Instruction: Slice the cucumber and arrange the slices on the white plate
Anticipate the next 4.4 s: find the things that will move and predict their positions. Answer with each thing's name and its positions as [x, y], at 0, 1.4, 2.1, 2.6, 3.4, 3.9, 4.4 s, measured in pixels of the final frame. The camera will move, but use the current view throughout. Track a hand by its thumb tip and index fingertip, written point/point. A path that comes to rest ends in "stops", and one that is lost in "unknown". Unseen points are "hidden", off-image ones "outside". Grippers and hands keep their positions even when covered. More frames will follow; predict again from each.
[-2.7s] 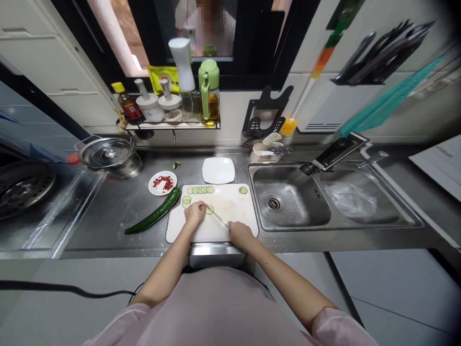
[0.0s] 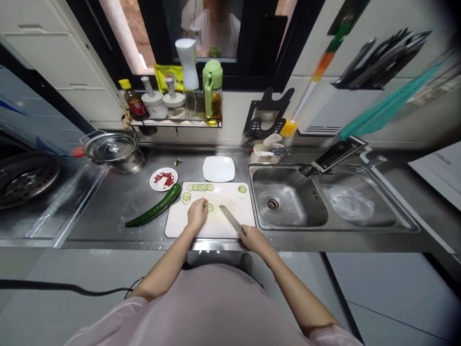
kitchen knife: [234, 222] [232, 221] [237, 216] [239, 215] [239, 215] [236, 215] [224, 220]
cucumber slice: [210, 208] [185, 204] stops
cucumber slice: [210, 187] [210, 187] [210, 187] [210, 187] [210, 192] [206, 208] [204, 211]
left hand: [205, 207]/[208, 203] [180, 205]/[181, 202] [202, 190]/[202, 187] [210, 187]/[208, 184] [205, 192]/[208, 190] [200, 209]/[202, 206] [198, 210]/[200, 208]
right hand: [241, 232]/[241, 233] [238, 230]/[238, 232] [243, 226]/[243, 229] [245, 225]/[244, 227] [244, 223]/[244, 225] [243, 223]/[243, 224] [232, 227]/[234, 228]

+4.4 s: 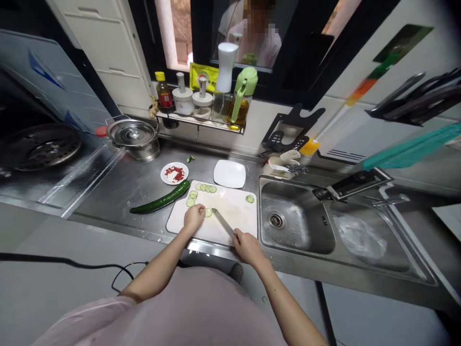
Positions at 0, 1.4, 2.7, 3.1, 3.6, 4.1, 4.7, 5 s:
cucumber slice: [208, 212] [207, 213] [207, 213] [207, 213] [207, 212] [209, 212] [197, 209] [189, 204]
left hand: [202, 211]/[205, 209] [202, 210]/[205, 208] [203, 211]/[205, 209] [203, 211]/[205, 209] [203, 211]/[205, 209] [204, 211]/[205, 209] [194, 208]/[193, 208] [186, 204]/[185, 202]
right hand: [235, 236]/[235, 237] [229, 234]/[227, 234] [228, 235]/[226, 235] [228, 235]/[226, 234] [228, 235]/[226, 235] [235, 237]/[234, 239] [238, 233]/[238, 236] [237, 232]/[237, 235]

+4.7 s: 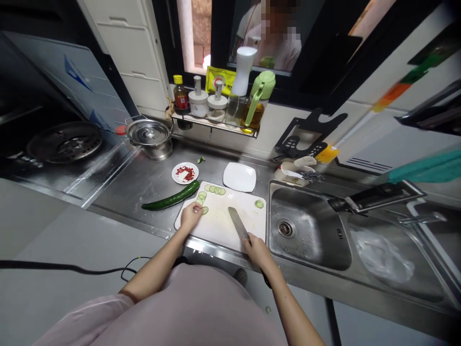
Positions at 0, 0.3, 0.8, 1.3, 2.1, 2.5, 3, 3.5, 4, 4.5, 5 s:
cucumber slice: [205, 210] [198, 205] stops
cucumber slice: [222, 191] [222, 191] [222, 191] [222, 191] [224, 194] [224, 210] stops
left hand: [202, 210]/[201, 209] [194, 205]/[194, 203] [193, 205]/[194, 203] [215, 195]/[215, 191] [221, 193]/[223, 191] [219, 209]/[220, 206] stops

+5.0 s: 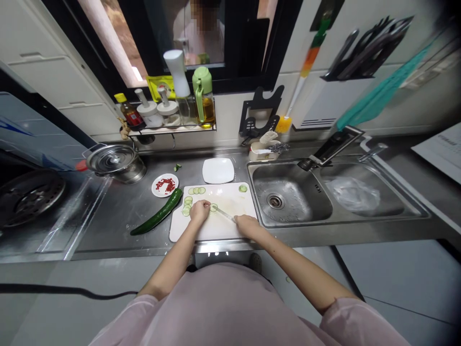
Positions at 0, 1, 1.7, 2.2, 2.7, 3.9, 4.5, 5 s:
cucumber slice: [214, 208] [196, 212] [186, 213] hidden hidden [185, 215] stops
cucumber slice: [202, 190] [202, 190] [202, 190] [202, 190] [203, 191] [212, 208] stops
left hand: [207, 206]/[209, 205] [193, 214]/[193, 211] [181, 216]/[182, 214] [200, 191]/[200, 187] [201, 189]/[203, 188] [205, 204]/[208, 204] stops

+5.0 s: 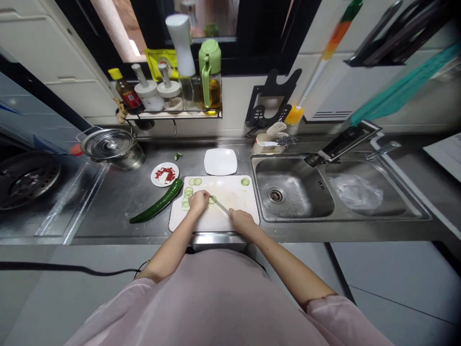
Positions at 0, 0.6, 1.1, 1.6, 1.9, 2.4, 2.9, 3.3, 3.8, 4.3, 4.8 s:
kitchen knife: [224, 210] [227, 212] [236, 213] [238, 211] stops
cucumber slice: [212, 200] [213, 199] [213, 200] [214, 199] [213, 200] [187, 208] [186, 208] hidden hidden hidden hidden
cucumber slice: [197, 181] [197, 181] [197, 181] [197, 181] [197, 181] [197, 181] [197, 181] [197, 181] [197, 181] [199, 181] [212, 193]
left hand: [207, 196]/[209, 196] [207, 197]/[210, 196] [209, 198]/[210, 197] [210, 199]/[211, 197] [208, 200]/[210, 198] [184, 209]/[184, 207] [181, 210]/[182, 208] [194, 194]/[194, 189] [198, 182]/[198, 178] [198, 179]/[201, 177] [209, 189]/[210, 188]
right hand: [234, 216]/[231, 216] [237, 221]/[235, 219] [242, 220]/[244, 223] [243, 218]/[245, 220] [243, 217]/[245, 220] [241, 215]/[243, 218] stops

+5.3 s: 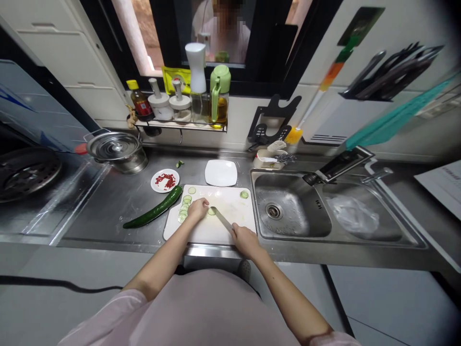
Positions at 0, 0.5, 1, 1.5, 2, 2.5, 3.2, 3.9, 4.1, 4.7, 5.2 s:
kitchen knife: [225, 223] [225, 223] [224, 223] [223, 223] [225, 223] [224, 224] [232, 225] [236, 216] [233, 215] stops
cucumber slice: [212, 210] [212, 211] [211, 211] [211, 211] [212, 211] [212, 211] [212, 212] [210, 210] [201, 217] [181, 221] hidden
left hand: [206, 207]/[208, 205] [207, 208]/[207, 205] [207, 209]/[207, 205] [208, 209]/[207, 206] [208, 209]/[207, 205] [208, 209]/[207, 206] [209, 207]/[208, 206] [208, 210]/[210, 208] [199, 217]/[199, 214] [176, 221]/[177, 218] [182, 210]/[183, 206]
right hand: [233, 231]/[233, 231] [233, 232]/[233, 232] [234, 234]/[231, 232] [234, 232]/[230, 231] [235, 235]/[232, 233] [234, 234]/[231, 232] [239, 235]/[241, 236] [241, 225]/[243, 227] [239, 224]/[240, 225] [235, 222]/[237, 223] [235, 223]/[237, 224]

